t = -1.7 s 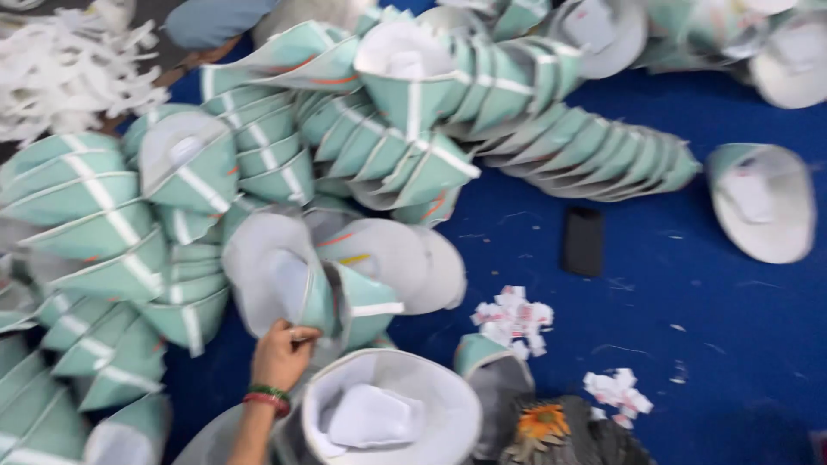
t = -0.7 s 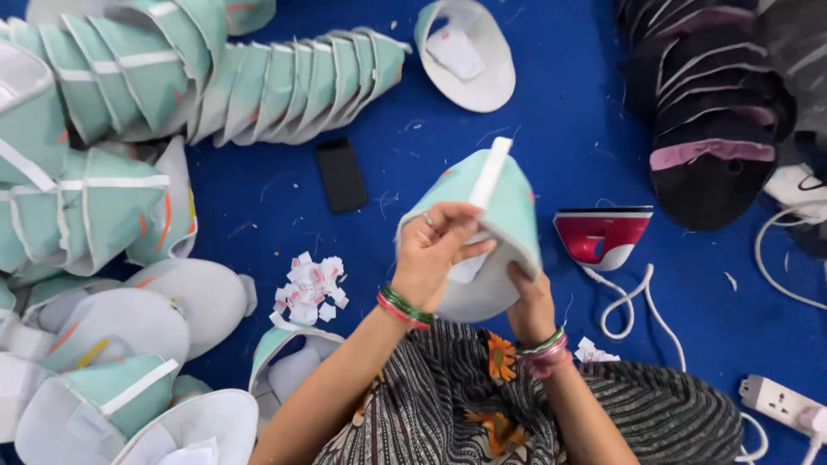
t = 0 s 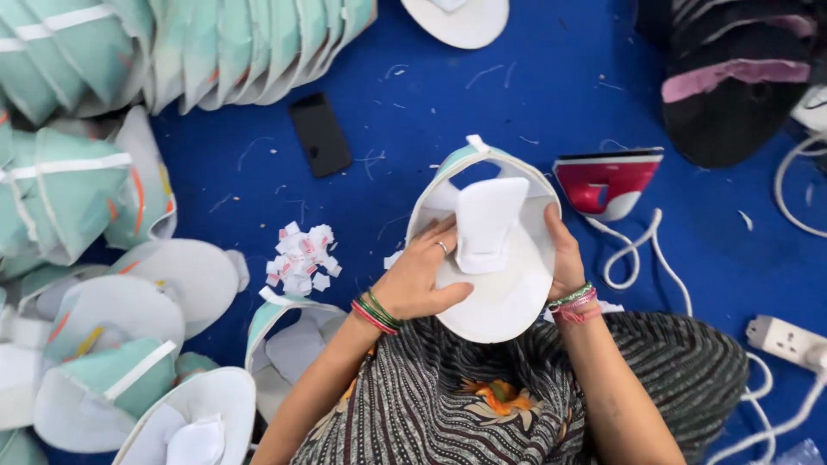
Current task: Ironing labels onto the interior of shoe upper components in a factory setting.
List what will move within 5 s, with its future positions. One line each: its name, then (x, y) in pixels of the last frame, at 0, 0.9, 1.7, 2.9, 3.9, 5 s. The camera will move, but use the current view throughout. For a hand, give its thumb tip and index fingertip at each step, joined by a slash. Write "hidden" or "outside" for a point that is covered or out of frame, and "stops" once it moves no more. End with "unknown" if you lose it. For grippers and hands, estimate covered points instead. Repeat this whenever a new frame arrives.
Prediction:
red and white electric iron: (607, 183) (607, 183) (607, 183) (607, 183) (607, 183) (557, 206)
mint and white shoe upper: (486, 245) (488, 267) (471, 271) (480, 272) (488, 308) (502, 302)
small white label with red print: hidden hidden (312, 374) (282, 378) hidden (502, 233)
left hand: (469, 275)/(467, 239) (329, 312)/(331, 306) (322, 388)/(317, 372) (292, 375)/(287, 374) (489, 226)/(491, 220) (478, 264)/(499, 234)
right hand: (555, 204)/(504, 203) (489, 311)/(485, 261) (467, 305)/(470, 260) (486, 297)/(471, 258) (483, 294)/(497, 234) (546, 221)/(578, 205)

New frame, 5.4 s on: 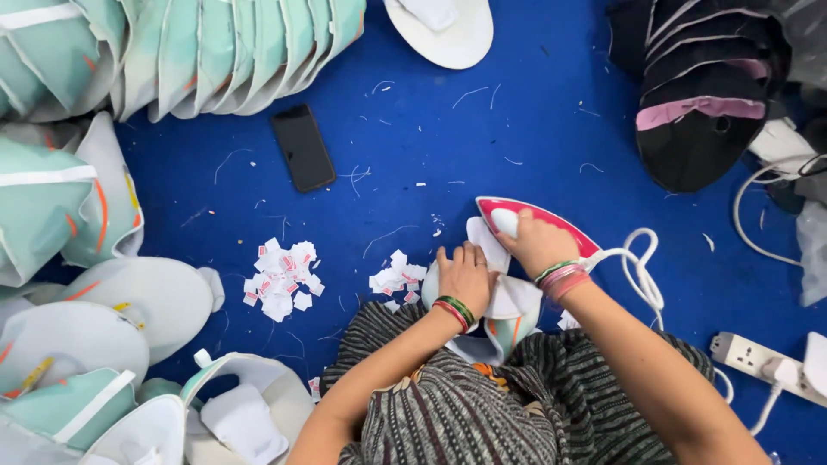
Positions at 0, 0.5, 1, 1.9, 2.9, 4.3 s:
red and white electric iron: (532, 232) (531, 235) (546, 205) (561, 156) (587, 219) (584, 227)
mint and white shoe upper: (71, 349) (71, 349) (71, 349) (71, 349) (71, 349) (492, 203)
small white label with red print: (492, 233) (500, 230) (509, 228) (509, 228) hidden hidden
left hand: (490, 269)/(476, 243) (520, 329)/(511, 274) (512, 326)/(510, 275) (506, 324)/(506, 263) (359, 140)/(348, 111) (406, 251)/(388, 213)
right hand: (499, 233)/(530, 218) (506, 231)/(534, 218) (511, 206)/(543, 199) (557, 163)/(587, 165) (561, 248)/(568, 248) (531, 246)/(515, 217)

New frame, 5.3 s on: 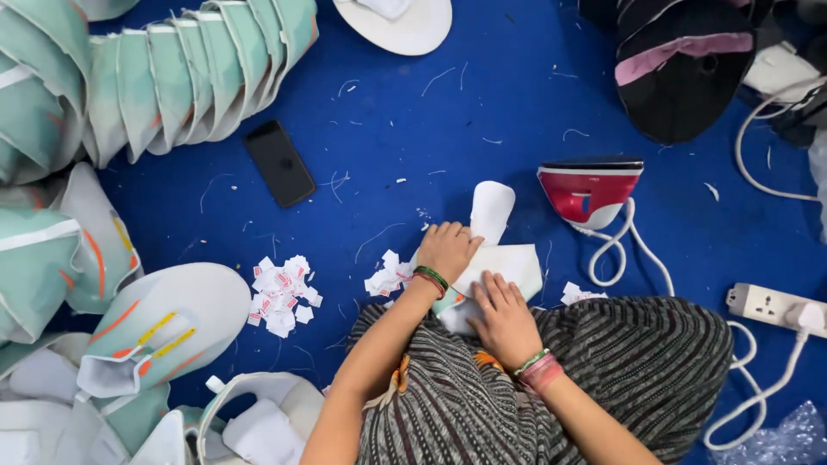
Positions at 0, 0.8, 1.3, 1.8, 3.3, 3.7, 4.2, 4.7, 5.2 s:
red and white electric iron: (589, 192) (589, 192) (589, 192) (589, 192) (596, 198) (553, 222) (543, 214) (543, 209) (527, 204)
mint and white shoe upper: (488, 278) (493, 250) (488, 265) (475, 291) (495, 300) (486, 295) stops
small white label with red print: hidden hidden (313, 386) (460, 233) (506, 224) hidden hidden hidden hidden
left hand: (482, 239)/(466, 240) (291, 399)/(293, 393) (309, 381)/(306, 378) (445, 237)/(455, 230) (475, 256)/(504, 224) (479, 253)/(507, 221) (523, 316)/(513, 264) stops
right hand: (471, 317)/(474, 283) (470, 276)/(462, 252) (466, 291)/(458, 264) (478, 287)/(479, 268) (581, 230)/(614, 224) (520, 225)/(554, 204) (504, 219)/(537, 199) (512, 214)/(540, 195) (499, 205)/(529, 186)

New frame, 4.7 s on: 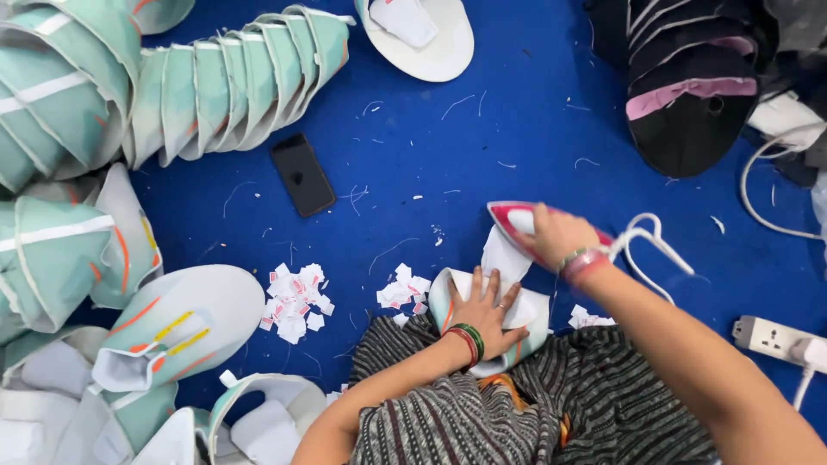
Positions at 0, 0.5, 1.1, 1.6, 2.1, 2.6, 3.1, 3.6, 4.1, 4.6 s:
red and white electric iron: (543, 232) (528, 227) (558, 170) (586, 236) (590, 224) stops
mint and white shoe upper: (490, 316) (489, 320) outside hidden hidden hidden hidden hidden hidden hidden
mint and white shoe upper: (181, 325) (181, 325) (181, 325) (144, 340) (157, 328) (493, 236) (508, 269) (504, 309) (508, 296) (507, 286)
left hand: (525, 331)/(516, 282) (525, 336)/(516, 284) (443, 67)/(421, 15) (236, 260)/(196, 257) (82, 376)/(63, 342) (409, 284)/(403, 253) (511, 303)/(498, 256) (513, 278)/(496, 281) (406, 294)/(407, 287) (421, 316)/(417, 316)
right hand: (514, 235)/(539, 219) (501, 226)/(529, 210) (554, 174)/(576, 174) (578, 252)/(604, 232) (550, 302)/(530, 304) (529, 266)/(511, 244) (572, 255)/(542, 245) (528, 306)/(530, 284) (503, 322)/(495, 283) (502, 295)/(492, 266)

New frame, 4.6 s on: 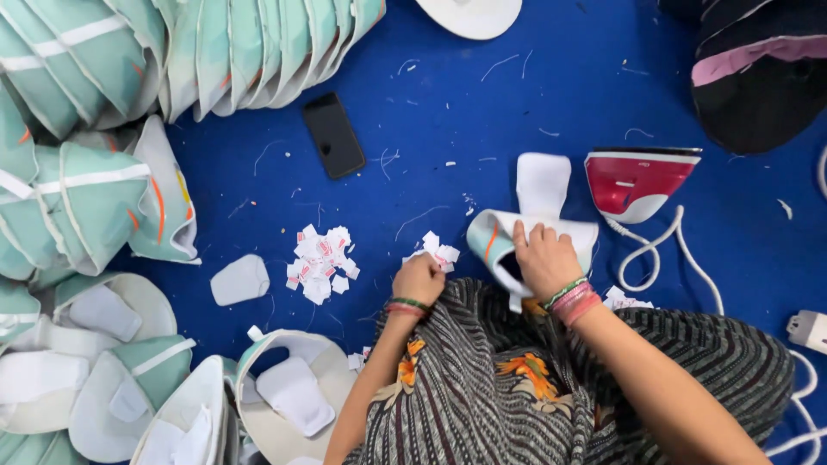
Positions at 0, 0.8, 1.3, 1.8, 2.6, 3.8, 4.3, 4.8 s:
red and white electric iron: (638, 183) (638, 183) (638, 183) (638, 183) (584, 204) (562, 202) (556, 201) (634, 183)
mint and white shoe upper: (532, 248) (521, 278) (519, 283) (518, 277) (518, 283) (518, 283) (517, 287) hidden
left hand: (441, 271)/(436, 271) (533, 208)/(537, 206) (525, 224)/(531, 210) (515, 237)/(535, 208) (556, 280)/(548, 241) (551, 312)/(549, 260) (548, 321)/(547, 267) outside
right hand: (528, 256)/(520, 225) (515, 280)/(551, 224) (517, 280)/(545, 214) (588, 235)/(616, 228) (547, 200)/(577, 185) (529, 199)/(558, 179) (535, 195)/(562, 180) (622, 197)/(649, 201)

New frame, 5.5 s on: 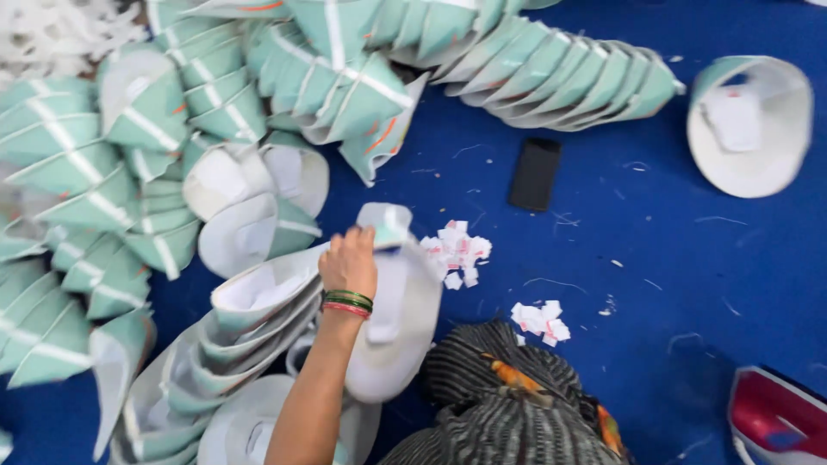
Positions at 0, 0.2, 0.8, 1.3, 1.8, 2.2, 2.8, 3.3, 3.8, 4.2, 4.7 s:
red and white electric iron: (779, 416) (779, 416) (779, 416) (779, 416) (779, 416) (779, 416) (779, 416) (779, 416) (779, 416) (779, 416) (823, 404)
mint and white shoe upper: (392, 310) (537, 232) (678, 325) (627, 386) (599, 421) (597, 413) (599, 421) (600, 423) (599, 420) (600, 421) (607, 420)
small white label with red print: hidden hidden hidden hidden hidden hidden outside outside (688, 368) (685, 371) (693, 372)
left hand: (365, 244)/(372, 233) (487, 189)/(505, 152) (700, 294)/(731, 268) (675, 347)/(649, 340) (658, 395)/(682, 382) (650, 410)/(670, 398) (652, 412)/(671, 401) (650, 413)/(670, 404) (648, 401)/(669, 390) (660, 398)/(682, 366) (669, 399)/(687, 368)
right hand: (710, 431)/(735, 428) (672, 410)/(684, 387) (745, 403)/(712, 362) (728, 407)/(786, 398) outside outside outside outside (702, 368)/(698, 361) (698, 377)/(696, 368) (800, 411)/outside

